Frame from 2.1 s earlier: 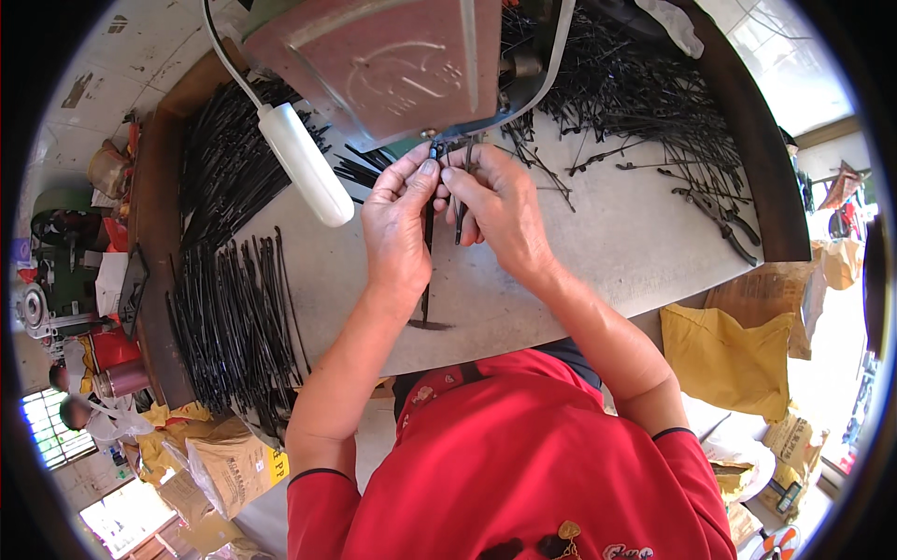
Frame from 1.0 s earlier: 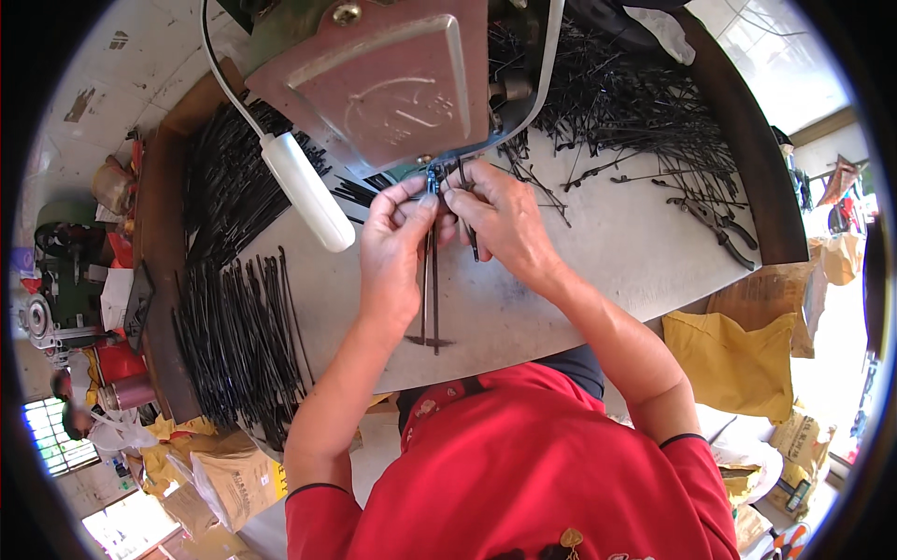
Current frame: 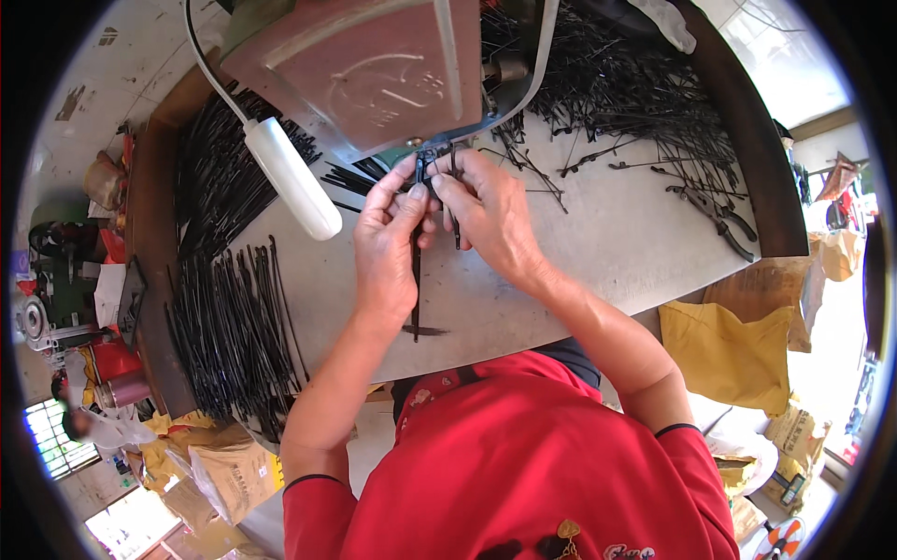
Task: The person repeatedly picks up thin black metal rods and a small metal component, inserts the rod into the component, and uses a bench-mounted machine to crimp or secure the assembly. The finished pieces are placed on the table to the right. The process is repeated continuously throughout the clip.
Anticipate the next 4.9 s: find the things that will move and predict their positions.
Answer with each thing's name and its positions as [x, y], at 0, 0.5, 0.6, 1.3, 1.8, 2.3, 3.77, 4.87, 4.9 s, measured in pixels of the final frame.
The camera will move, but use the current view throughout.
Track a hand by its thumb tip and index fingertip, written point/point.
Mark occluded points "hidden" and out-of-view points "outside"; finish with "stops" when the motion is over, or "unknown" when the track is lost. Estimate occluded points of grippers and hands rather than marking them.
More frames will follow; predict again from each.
folding black metal rib assembly: [416, 266] [419, 265] [418, 267] [416, 263] [433, 263] [435, 266] [356, 189] [373, 231] [367, 238]
short black metal strut: [455, 200] [456, 198] [456, 198] [464, 195] [445, 203] [442, 198] [491, 153] hidden hidden
long thin black rod: [652, 165] [652, 165] [652, 165] [652, 165] [652, 165] [652, 165] [652, 165] [628, 168] [626, 166]
left hand: [420, 187]/[416, 164] [422, 186]/[419, 160] [421, 186]/[419, 160] [423, 183]/[419, 160] [427, 216]/[428, 203] [434, 225]/[427, 207] [381, 170]/[370, 169] [318, 170]/[333, 164] [323, 171]/[338, 166]
right hand: [443, 179]/[439, 179] [446, 178]/[440, 176] [445, 178]/[441, 176] [446, 171]/[452, 176] [438, 181]/[436, 177] [421, 187]/[429, 178] [504, 139]/[476, 144] [572, 175]/[572, 170] [579, 177]/[577, 170]

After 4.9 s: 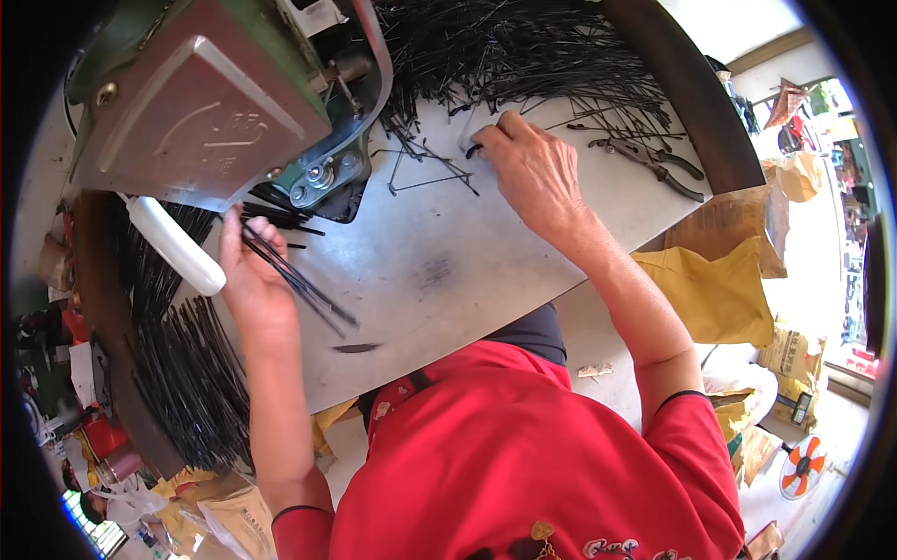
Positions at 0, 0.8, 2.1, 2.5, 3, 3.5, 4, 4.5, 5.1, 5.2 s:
folding black metal rib assembly: [285, 269] [329, 281] [327, 279] [325, 277] [359, 286] [362, 271] [372, 264] [348, 274] [261, 360] [228, 356]
long thin black rod: [533, 132] [398, 281] [375, 273] [372, 274] [385, 280] [391, 259] [389, 263] [371, 282] hidden hidden
left hand: [229, 213]/[243, 204] [309, 191]/[309, 185] [314, 183]/[313, 175] [314, 182]/[313, 178] [328, 204]/[322, 210] [325, 186]/[314, 195] [323, 182]/[312, 193] [315, 188]/[296, 199] [246, 292]/[235, 291] [218, 314]/[205, 306]
right hand: [486, 154]/[482, 148] [349, 206]/[357, 212] [332, 180]/[332, 190] [327, 180]/[331, 191] [351, 200]/[345, 208] [348, 186]/[339, 197] [344, 183]/[336, 196] [332, 192]/[323, 208] [354, 252]/[348, 246] [410, 205]/[405, 191]

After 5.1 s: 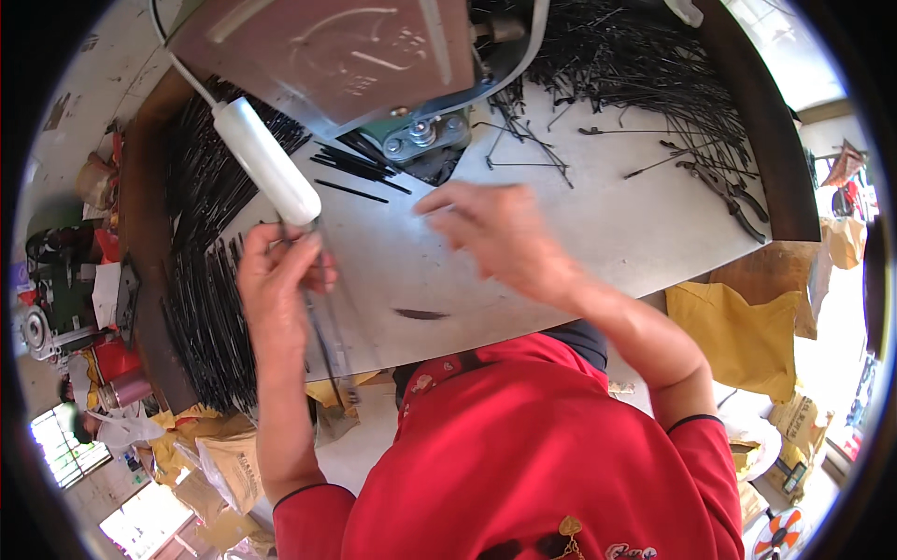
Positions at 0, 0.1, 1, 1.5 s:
folding black metal rib assembly: [314, 311] [276, 300] hidden hidden
short black metal strut: [350, 190] [350, 190] [366, 179] [404, 160]
thin black hooked wire: [496, 144] [496, 144] [521, 232] hidden
left hand: [313, 237]/[299, 234] [273, 256]/[261, 245] [365, 195]/[362, 170] [407, 158]/[404, 136]
right hand: [441, 216]/[433, 210] [503, 182]/[500, 167] [539, 222]/[538, 213] [460, 170]/[464, 162]

